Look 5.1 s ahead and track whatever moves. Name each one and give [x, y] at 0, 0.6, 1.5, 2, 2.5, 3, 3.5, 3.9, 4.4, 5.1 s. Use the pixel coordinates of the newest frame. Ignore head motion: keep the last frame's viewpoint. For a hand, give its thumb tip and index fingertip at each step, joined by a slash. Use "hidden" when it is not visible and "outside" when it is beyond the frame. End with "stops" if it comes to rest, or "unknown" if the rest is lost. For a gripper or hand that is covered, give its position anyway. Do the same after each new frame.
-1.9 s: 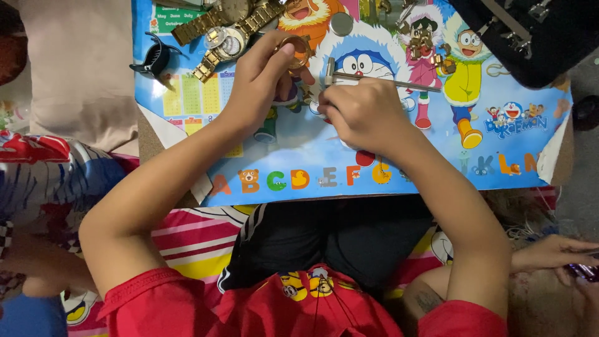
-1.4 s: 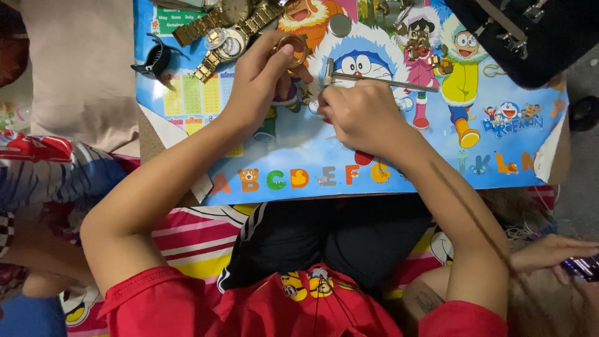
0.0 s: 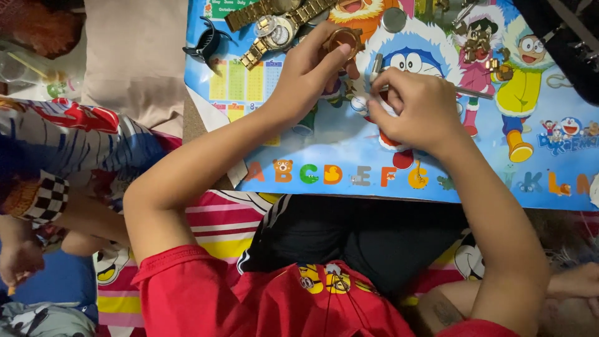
gold watch case: [343, 43] [341, 42] [348, 45] [351, 50] [352, 50] [361, 53] [368, 59] [366, 56] [366, 56] [369, 63]
left hand: [345, 52]/[354, 44] [345, 50]/[353, 45] [349, 56]/[360, 42] [354, 61]/[364, 50] [355, 59]/[364, 51] [366, 62]/[376, 56] [371, 69]/[381, 60] [370, 68]/[381, 56] [371, 68]/[382, 58] [373, 73]/[383, 62]
right hand: [375, 99]/[378, 97] [371, 112]/[376, 99] [375, 108]/[375, 105] [376, 109]/[376, 107] [416, 55]/[420, 50] outside [488, 8]/outside outside outside outside

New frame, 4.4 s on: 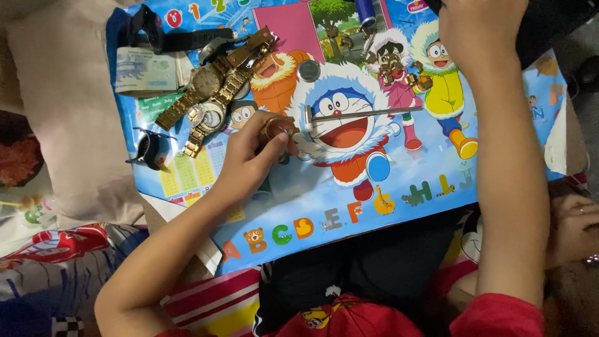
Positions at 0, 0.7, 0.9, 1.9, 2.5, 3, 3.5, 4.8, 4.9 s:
gold watch case: [276, 130] [281, 135] [279, 136] [234, 112] [253, 124] [253, 133] [251, 133] [266, 141] [267, 142]
left hand: [284, 139]/[291, 126] [287, 143]/[294, 130] [285, 144]/[293, 131] [238, 118]/[244, 111] [259, 132]/[264, 124] [270, 133]/[260, 141] [272, 131]/[263, 127] [282, 142]/[277, 132] [281, 142]/[277, 133]
right hand: outside [418, 11]/[423, 19] [420, 14]/[422, 18] [283, 156]/[295, 156] [283, 157]/[292, 146] [280, 165]/[288, 161] [289, 144]/[290, 145] [289, 145]/[285, 138] [294, 139]/[294, 145]

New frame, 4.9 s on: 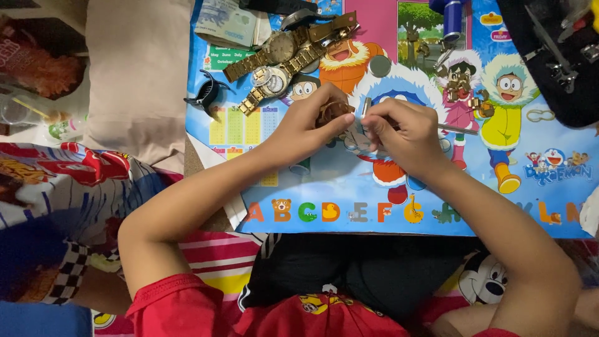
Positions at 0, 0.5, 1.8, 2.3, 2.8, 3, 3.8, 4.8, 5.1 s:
right hand: [366, 117]/[361, 123] [374, 109]/[363, 100] [361, 118]/[359, 112] [360, 120]/[359, 114] [357, 120]/[358, 115] [358, 118]/[357, 114] [358, 131]/[356, 132] [353, 140]/[357, 136] [343, 138]/[355, 138]

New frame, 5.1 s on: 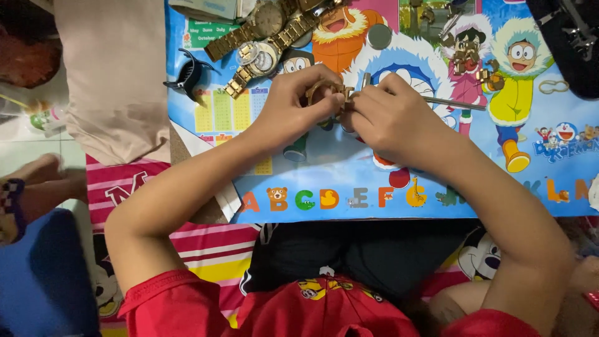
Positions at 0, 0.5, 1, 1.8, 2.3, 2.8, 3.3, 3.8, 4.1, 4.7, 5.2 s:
gold watch case: [327, 95] [326, 98] [336, 124] [336, 126] [336, 127] [328, 113] stops
left hand: [340, 98]/[345, 93] [339, 100]/[345, 97] [349, 133]/[351, 125] [346, 128]/[350, 121] [348, 131]/[350, 124] [343, 116]/[346, 111] [344, 113]/[350, 108] [345, 117]/[349, 111] [343, 117]/[348, 111] [341, 108]/[352, 115] [349, 122]/[354, 111]
right hand: [342, 119]/[354, 119] [365, 95]/[366, 102] [376, 95]/[374, 96] [378, 102]/[371, 110] [371, 102]/[362, 109] [360, 117]/[358, 108] [359, 109]/[355, 104] [356, 110]/[350, 93] [354, 113]/[348, 98] [354, 121]/[352, 101] [355, 119]/[350, 101]

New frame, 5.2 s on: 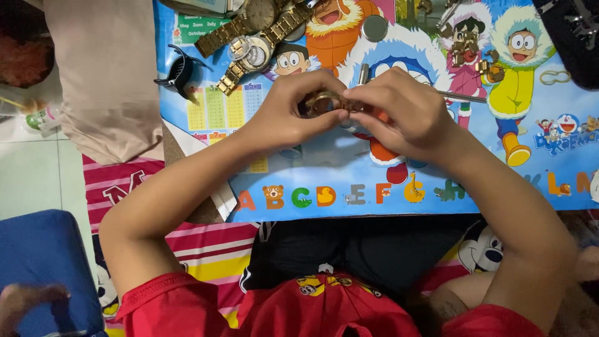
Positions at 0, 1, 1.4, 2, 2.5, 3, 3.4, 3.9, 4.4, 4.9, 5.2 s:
gold watch case: [324, 103] [326, 102] [326, 98] [328, 97] [331, 96] [342, 119] [330, 176] [327, 129] [326, 91] stops
small metal hammer: [443, 94] [443, 94] [443, 94] [443, 94] [443, 94] [411, 81] [402, 87] [406, 91] [404, 97] stops
left hand: [347, 114]/[351, 103] [341, 111]/[342, 98] [341, 110]/[345, 100] [341, 106]/[348, 102] [343, 103]/[348, 99] [348, 115]/[338, 124] [340, 176]/[338, 186] [360, 146]/[350, 144] [332, 92]/[333, 78] [332, 94]/[327, 78] [333, 95]/[329, 84]
right hand: [352, 110]/[347, 92] [357, 108]/[354, 89] [358, 104]/[358, 67] [355, 107]/[357, 74] [373, 91]/[369, 60] [385, 71]/[391, 66] [372, 78]/[378, 84] [380, 75]/[381, 77] [374, 79]/[364, 70] [369, 84]/[363, 76] [373, 83]/[367, 75]

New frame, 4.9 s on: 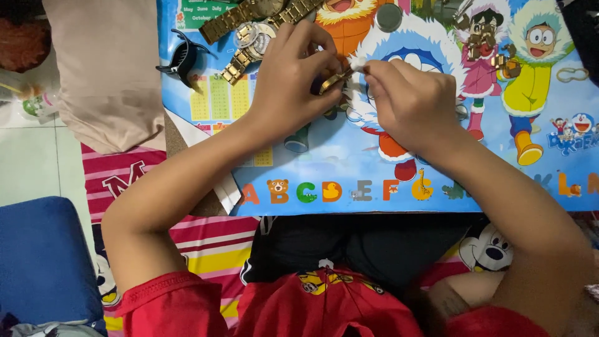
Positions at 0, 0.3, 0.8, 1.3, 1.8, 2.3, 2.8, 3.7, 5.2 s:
gold watch case: [332, 81] [332, 81] [331, 83] [332, 87] [336, 98] [352, 111] [348, 111] [345, 103] [353, 157]
left hand: [337, 85]/[334, 67] [339, 85]/[336, 73] [339, 82]/[338, 75] [343, 81]/[340, 74] [350, 82]/[346, 81] [360, 110]/[359, 104] [352, 106]/[350, 103] [356, 114]/[357, 96] [358, 136]/[344, 148]
right hand: [376, 76]/[371, 66] [380, 74]/[375, 66] [375, 76]/[365, 64] [388, 65]/[385, 56] [382, 67]/[378, 62] [379, 80]/[367, 69] [372, 109]/[365, 97] [369, 103]/[370, 95] [359, 162]/[364, 166]

